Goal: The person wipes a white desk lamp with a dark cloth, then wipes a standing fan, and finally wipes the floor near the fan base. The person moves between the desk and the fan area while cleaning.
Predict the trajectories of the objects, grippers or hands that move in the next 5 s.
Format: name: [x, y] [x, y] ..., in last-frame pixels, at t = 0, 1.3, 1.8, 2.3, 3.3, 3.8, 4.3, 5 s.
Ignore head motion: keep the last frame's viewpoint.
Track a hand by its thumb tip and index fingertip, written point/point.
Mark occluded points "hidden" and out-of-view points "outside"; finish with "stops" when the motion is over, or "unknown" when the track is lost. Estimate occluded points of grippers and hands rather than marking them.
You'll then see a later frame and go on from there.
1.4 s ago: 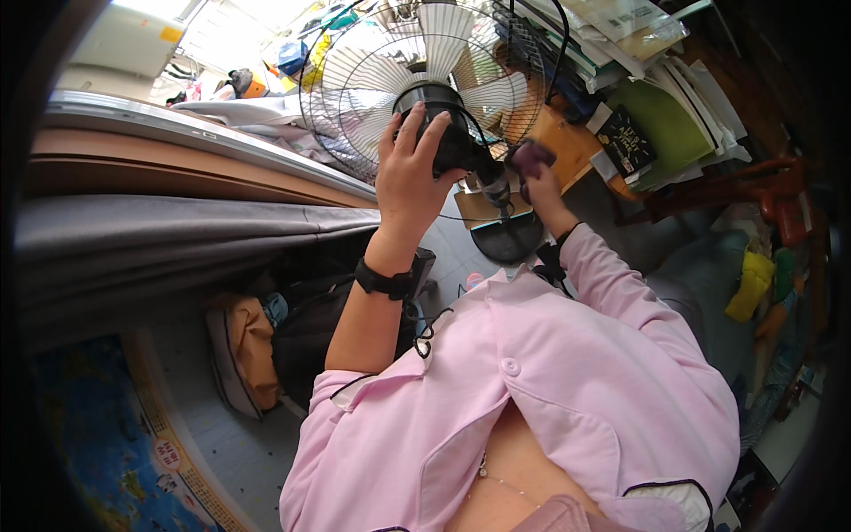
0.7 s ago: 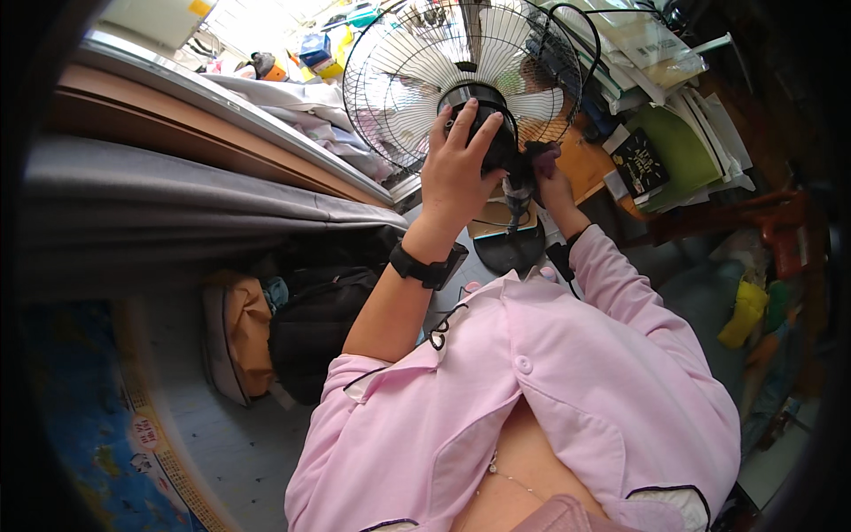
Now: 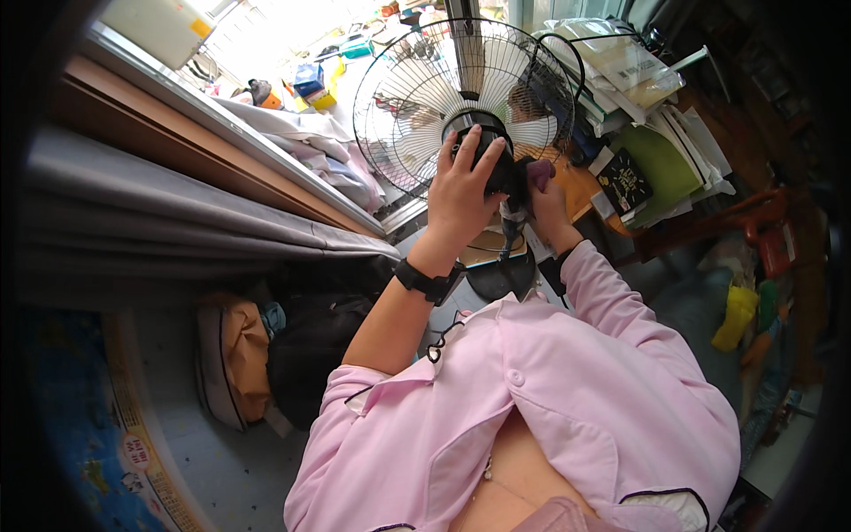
dark purple-grey cloth: [539, 174] [466, 214] [478, 219] [487, 214] [374, 169] [407, 195] [410, 116] [463, 184]
left hand: [499, 196]/[501, 141] [459, 211]/[465, 206] [483, 215]/[485, 208] [494, 218]/[490, 215] [402, 175]/[388, 175] [404, 190]/[412, 181] [434, 159]/[424, 154] [463, 214]/[464, 206]
right hand: [526, 178]/[523, 176] [513, 212]/[528, 192] [510, 215]/[524, 190] [512, 211]/[527, 186] [528, 213]/[538, 179] [527, 216]/[531, 190] [534, 218]/[540, 192] [531, 212]/[535, 186]

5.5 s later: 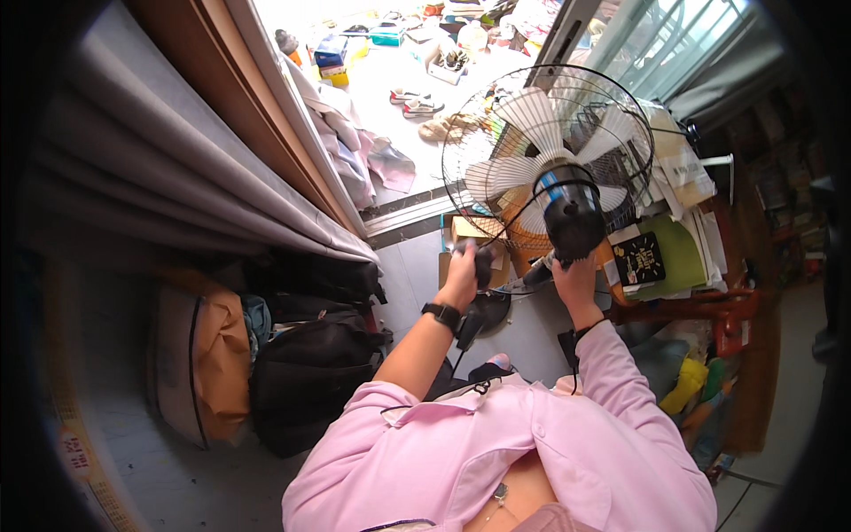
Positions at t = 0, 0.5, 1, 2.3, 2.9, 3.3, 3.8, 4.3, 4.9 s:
dark purple-grey cloth: [476, 262] [509, 293] [613, 288] [545, 267] [537, 271] [500, 296] [502, 285] [517, 275] [505, 284]
left hand: [471, 245]/[476, 247] [508, 280]/[504, 274] [539, 300]/[532, 284] [534, 279]/[525, 252] [530, 272]/[526, 244] [522, 269]/[513, 250] [505, 284]/[502, 264] [495, 294]/[494, 275] [473, 291]/[473, 280]
right hand: [555, 262]/[573, 239] [548, 282]/[576, 258] [605, 293]/[614, 275] [531, 286]/[547, 272] [521, 295]/[533, 279] [496, 305]/[502, 297] [495, 298]/[504, 286] [498, 290]/[501, 282] [496, 297]/[495, 289]

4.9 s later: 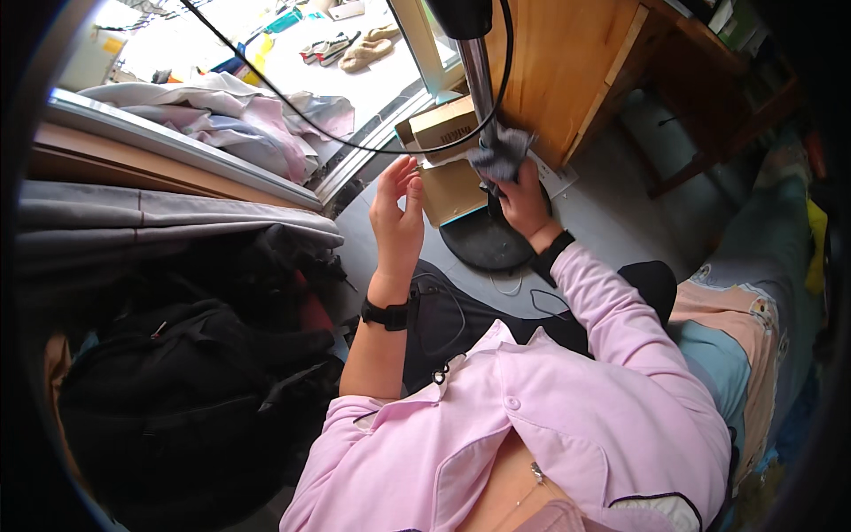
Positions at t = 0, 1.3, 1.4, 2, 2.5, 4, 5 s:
dark purple-grey cloth: [501, 153] [499, 151] [506, 152] [495, 190] [496, 199] [478, 178] [483, 176]
teal shoebox with hinged lid: [449, 178] [449, 178] [449, 178] [449, 178] [449, 178] [449, 178] [483, 167]
left hand: [417, 178]/[409, 159] [496, 155]/[482, 134] [505, 160]/[489, 132] [495, 194]/[477, 171] [490, 213]/[481, 196] [498, 187]/[475, 162] [495, 189]/[481, 167]
right hand: [500, 186]/[486, 170] [501, 176]/[513, 143] [500, 177]/[514, 144] [504, 218]/[512, 181] [528, 202]/[537, 173] [578, 210]/[579, 198] [525, 197]/[526, 179]

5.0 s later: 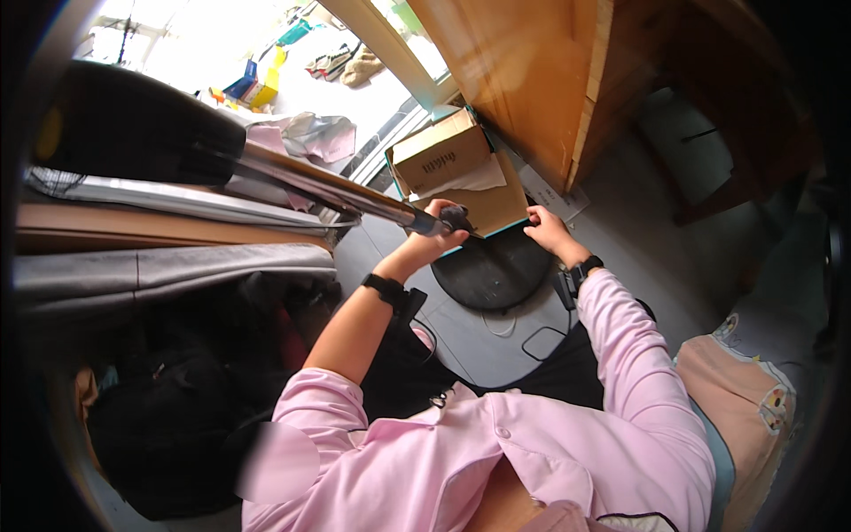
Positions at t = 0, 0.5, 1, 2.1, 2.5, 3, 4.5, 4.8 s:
dark purple-grey cloth: [455, 219] [458, 182] [528, 224] hidden hidden hidden hidden [468, 189]
small brown cardboard box: [440, 154] [440, 154] [425, 154] [452, 155] [462, 149] [432, 132] [383, 145] [366, 148]
teal shoebox with hinged lid: [476, 196] [442, 216] [442, 216] [442, 216] [442, 216] [442, 216] [453, 158] [420, 157]
left hand: [467, 236]/[455, 207] [430, 167]/[444, 139] [415, 163]/[410, 148] [431, 177]/[415, 168] [427, 167]/[435, 171] [395, 148]/[410, 146] [360, 159]/[364, 156] [360, 160]/[336, 161]
right hand: [520, 230]/[524, 208] [459, 159]/[459, 155] [533, 210]/[532, 212] [515, 207]/[523, 196] [520, 212]/[525, 209] [530, 227]/[535, 222] [472, 173]/[480, 131] [460, 176]/[456, 131]

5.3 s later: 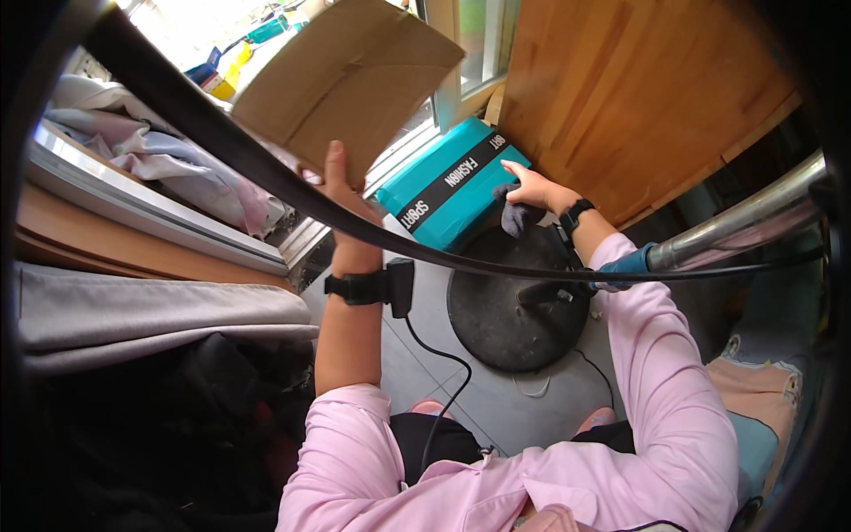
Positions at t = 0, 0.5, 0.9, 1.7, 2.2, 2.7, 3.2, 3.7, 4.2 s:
dark purple-grey cloth: [516, 213] [577, 275] [622, 263] [611, 162] [690, 12] [605, 25] [597, 149] [669, 85] [741, 121]
small brown cardboard box: [346, 86] [436, 145] stops
teal shoebox with hinged lid: [449, 186] [482, 186] stops
left hand: [336, 148]/[305, 159] [421, 183]/[430, 180] [410, 203]/[415, 207] [402, 200]/[378, 192] [464, 183]/[445, 161] [459, 198]/[450, 173] [450, 202]/[448, 175] [452, 207]/[440, 173] [490, 171]/[474, 147]
right hand: [507, 197]/[503, 161] [576, 269]/[573, 257] [645, 260]/[631, 253] [606, 183]/[605, 166] [674, 37]/outside [627, 73]/[610, 52] [609, 162]/[600, 154] [673, 112]/[671, 89] [743, 123]/[745, 112]

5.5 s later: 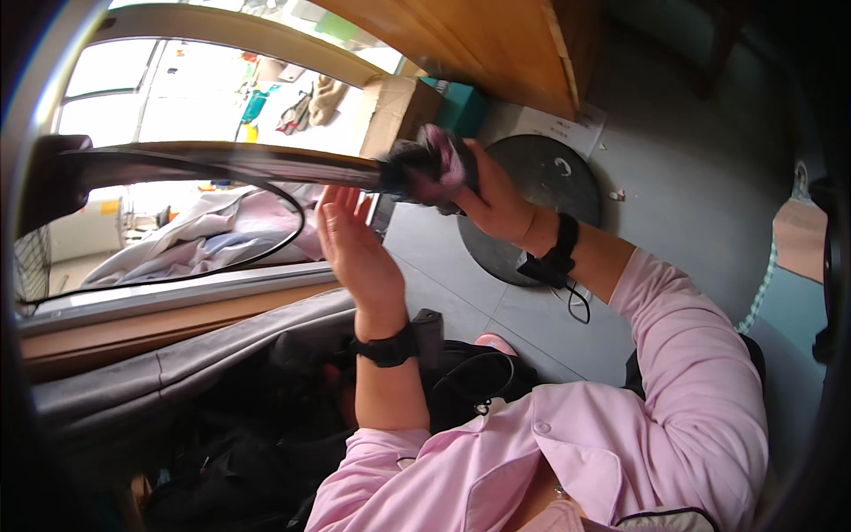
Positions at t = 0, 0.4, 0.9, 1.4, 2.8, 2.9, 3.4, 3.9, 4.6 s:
dark purple-grey cloth: [436, 169] [526, 206] [560, 142] [545, 243] [488, 169] [512, 130] [544, 153] [490, 199] [552, 164]
left hand: [324, 207]/[335, 178] [351, 203]/[385, 155] [436, 197]/[418, 165] [433, 197]/[415, 168] [440, 203]/[438, 186] [445, 198]/[439, 184] [435, 189]/[435, 159] [436, 189]/[439, 154] [448, 191]/[443, 163]
right hand: [433, 203]/[424, 164] [528, 221]/[531, 205] [569, 164]/[552, 143] [556, 267]/[541, 263] [505, 176]/[494, 181] [514, 145]/[506, 139] [556, 179]/[545, 165] [484, 209]/[488, 192] [574, 183]/[561, 173]

